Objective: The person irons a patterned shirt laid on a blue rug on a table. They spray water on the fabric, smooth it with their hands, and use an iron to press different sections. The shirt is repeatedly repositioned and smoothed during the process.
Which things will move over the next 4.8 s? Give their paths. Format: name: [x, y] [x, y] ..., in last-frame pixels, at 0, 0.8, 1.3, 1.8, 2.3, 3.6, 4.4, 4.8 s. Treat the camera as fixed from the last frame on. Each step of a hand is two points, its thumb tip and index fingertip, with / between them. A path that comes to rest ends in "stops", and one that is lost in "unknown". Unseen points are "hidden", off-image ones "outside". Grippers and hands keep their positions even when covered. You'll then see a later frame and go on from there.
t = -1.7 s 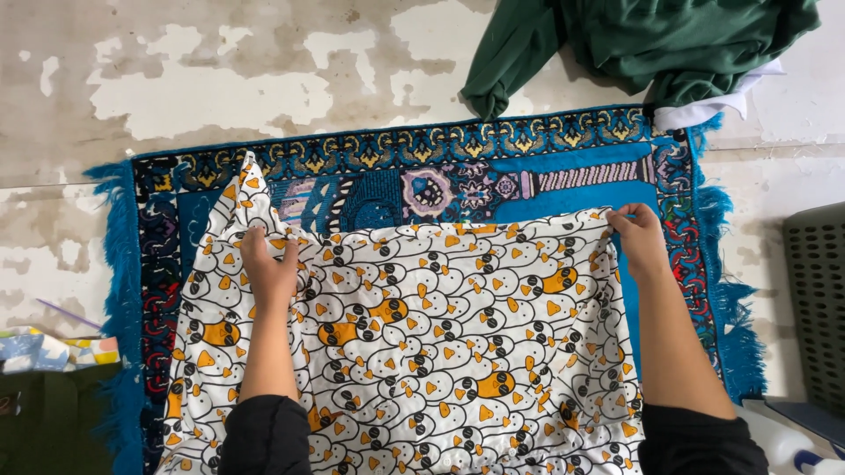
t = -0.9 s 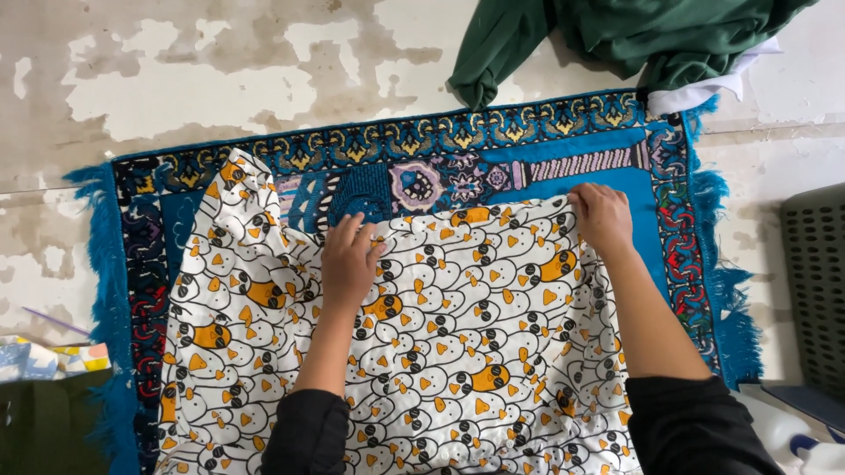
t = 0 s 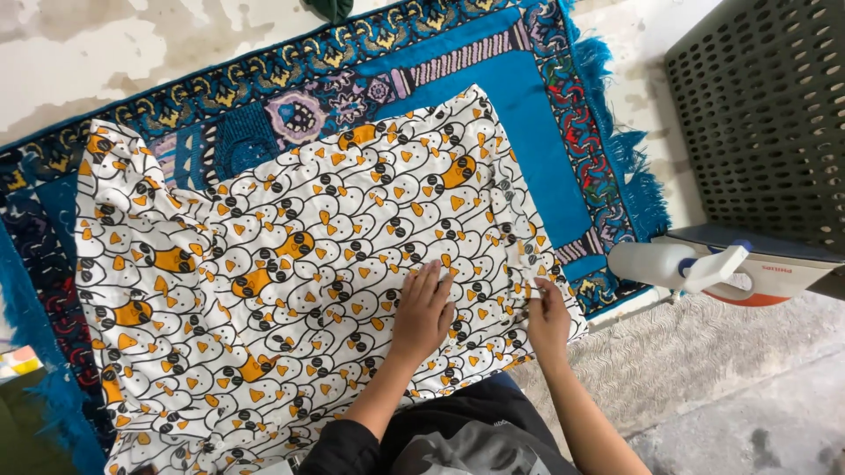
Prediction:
left hand: [454, 301]/[453, 275] [480, 352]/[491, 321] [479, 352]/[486, 318] [426, 253]/[418, 232] [272, 198]/[245, 176] [281, 206]/[242, 188] [192, 363]/[162, 365] [336, 195]/[327, 171]
right hand: [538, 302]/[537, 281] [512, 286]/[547, 270] [551, 300]/[565, 275] [506, 256]/[515, 235] [476, 99]/[488, 102] [459, 128]/[465, 94] [473, 242]/[488, 199] [357, 164]/[355, 153]

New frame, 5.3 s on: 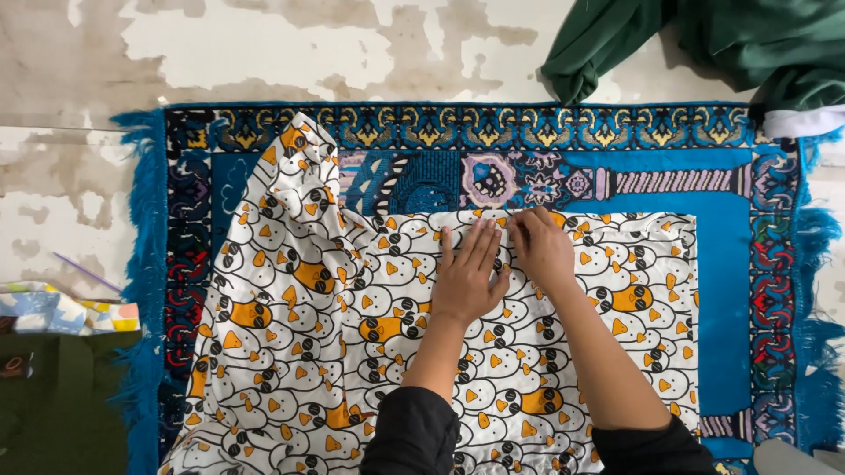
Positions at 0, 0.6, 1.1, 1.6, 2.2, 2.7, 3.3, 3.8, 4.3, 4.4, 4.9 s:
white and orange duck-print shirt: [449, 350] [444, 344] [441, 350] [436, 350] [431, 350] [445, 347] [440, 349] [442, 362] stops
white spray bottle: [790, 460] [790, 460] [790, 460] [790, 460] [790, 460] [790, 460] [790, 460] [790, 460] [790, 460] [839, 455] [758, 376]
left hand: [506, 270]/[502, 230] [514, 270]/[511, 233] [513, 268]/[508, 234] [512, 270]/[509, 228] [520, 269]/[502, 215] [321, 368]/[294, 340] [269, 378]/[226, 349] outside/[325, 471] outside outside outside
right hand: [511, 227]/[514, 225] [534, 209]/[527, 215] [509, 225]/[505, 225] [573, 193]/[562, 202] [635, 252]/[663, 218] [619, 395]/[645, 363] [628, 412]/[664, 384] outside outside outside [756, 435]/[810, 407]

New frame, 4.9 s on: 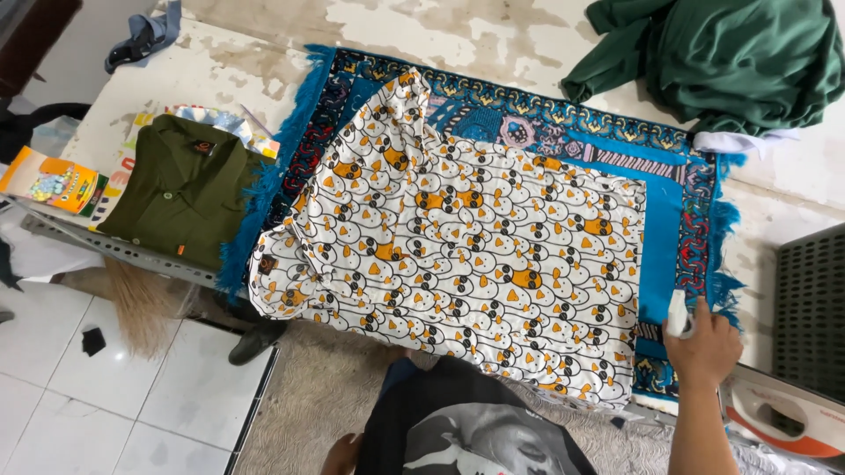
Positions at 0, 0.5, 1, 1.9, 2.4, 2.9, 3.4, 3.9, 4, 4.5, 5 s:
white spray bottle: [684, 323] [604, 383] [550, 397] [518, 395] [462, 363] [444, 345] [435, 345] [418, 348] [399, 341] [418, 320] [481, 393]
left hand: [366, 429]/[353, 433] [330, 394]/[312, 392] [323, 359]/[318, 360] [301, 339]/[297, 341] [296, 352]/[293, 354] [294, 352]/[291, 355] [286, 350]/[290, 356] [294, 211]/[284, 206] [301, 206]/[285, 205] [289, 203]/[289, 211] [332, 227]/[326, 202]
right hand: [668, 321]/[702, 297] [606, 360]/[616, 336] [553, 369]/[585, 362] [522, 367]/[529, 360] [446, 343]/[445, 333] [424, 322]/[424, 311] [408, 327]/[407, 322] [392, 335]/[398, 320] [373, 329]/[375, 310] [398, 311]/[404, 308] [467, 378]/[469, 377]

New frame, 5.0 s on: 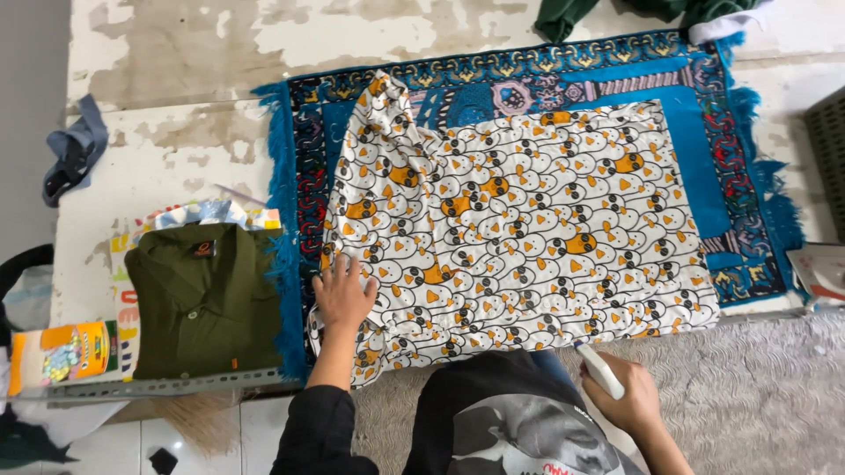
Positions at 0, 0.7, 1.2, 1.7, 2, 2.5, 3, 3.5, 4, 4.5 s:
white and orange duck-print shirt: [508, 235] [481, 242] stops
white spray bottle: [599, 383] [675, 415] [726, 339] [747, 378] [797, 241] [805, 173] stops
white and orange iron: [820, 274] [820, 274] [820, 274] [820, 274] [820, 274] [820, 274] [820, 274] [733, 299] [655, 267] [637, 212]
left hand: [374, 278]/[354, 254] [483, 350]/[489, 320] [497, 335]/[484, 317] [549, 320]/[531, 291] [587, 326]/[588, 293] [582, 324]/[564, 292] [573, 322]/[558, 292] [639, 306]/[636, 275] [637, 310]/[635, 276] [632, 309]/[635, 276]
right hand: [586, 378]/[585, 375] [668, 389]/[659, 386] [729, 321]/[728, 310] [722, 356]/[717, 360] [786, 241]/[822, 218] [781, 175]/outside [840, 295]/outside [770, 309]/[779, 305] [683, 272]/[687, 252] [660, 210]/[666, 191]

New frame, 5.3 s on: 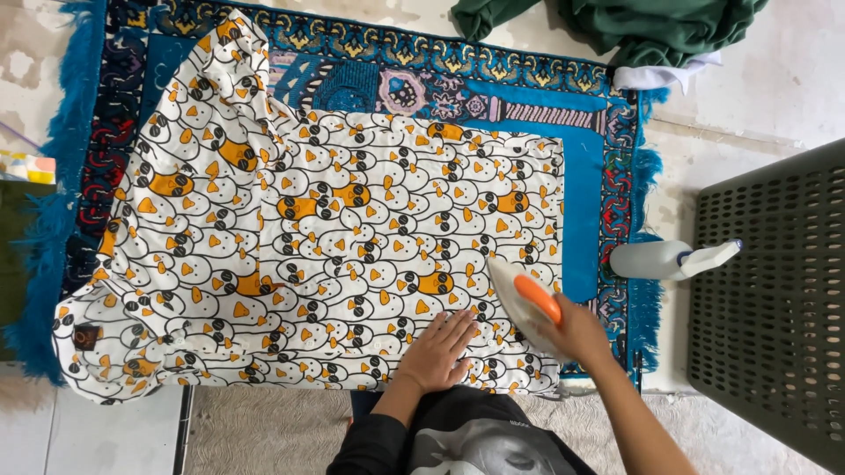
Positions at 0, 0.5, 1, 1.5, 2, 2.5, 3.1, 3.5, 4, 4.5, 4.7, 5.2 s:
white and orange iron: [528, 303] [526, 211] [516, 263] [471, 253] [461, 195] [450, 309] [413, 148] [422, 274] [353, 153] [347, 231] [320, 167] [317, 249]
left hand: [472, 360]/[478, 323] [474, 366]/[482, 326] [475, 384]/[490, 341] [474, 388]/[490, 343] [475, 387]/[488, 340] [368, 347]/[357, 321] [360, 329]/[342, 296] [364, 330]/[338, 298] [367, 326]/[340, 296] [367, 325]/[343, 295] [367, 329]/[342, 298] [364, 338]/[347, 313]
right hand: [536, 326]/[546, 307] [529, 211]/[546, 210] [535, 281]/[529, 263] [495, 258]/[490, 239] [461, 184]/[467, 171] [486, 314]/[465, 297] [434, 148]/[433, 124] [463, 280]/[447, 264] [359, 142]/[375, 141] [381, 220]/[376, 211] [329, 159]/[348, 154] [354, 244]/[351, 225]

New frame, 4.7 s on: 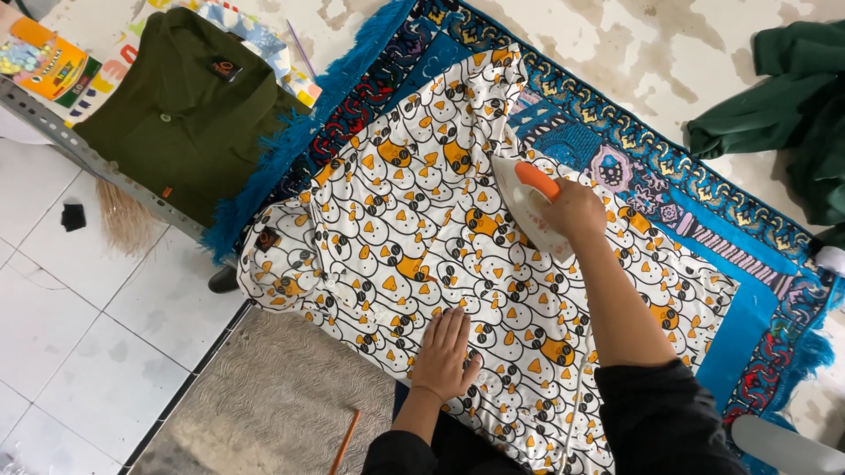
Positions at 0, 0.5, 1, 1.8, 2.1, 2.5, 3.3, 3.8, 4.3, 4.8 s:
white and orange duck-print shirt: [473, 270] [473, 270] [473, 270] [473, 270] [479, 273] [481, 277] [486, 263] [494, 265] [496, 267] [499, 278]
white and orange iron: [531, 201] [491, 267] [466, 306] [404, 303] [434, 319] [372, 217] [420, 233] [404, 178] [394, 174] [382, 258]
left hand: [480, 357]/[470, 316] [477, 364]/[466, 332] [427, 390]/[434, 372] [329, 290]/[310, 262] [330, 270]/[314, 268] [318, 269]/[317, 271] [332, 178]/[322, 177] [329, 180]/[322, 180] [334, 184]/[328, 185] [339, 184]/[329, 185]
right hand: [535, 197]/[549, 199] [517, 279]/[516, 259] [497, 330]/[485, 313] [431, 325]/[425, 309] [455, 338]/[455, 326] [389, 233]/[397, 216] [434, 250]/[443, 232] [418, 188]/[428, 171] [407, 190]/[418, 173] [394, 280]/[404, 264]

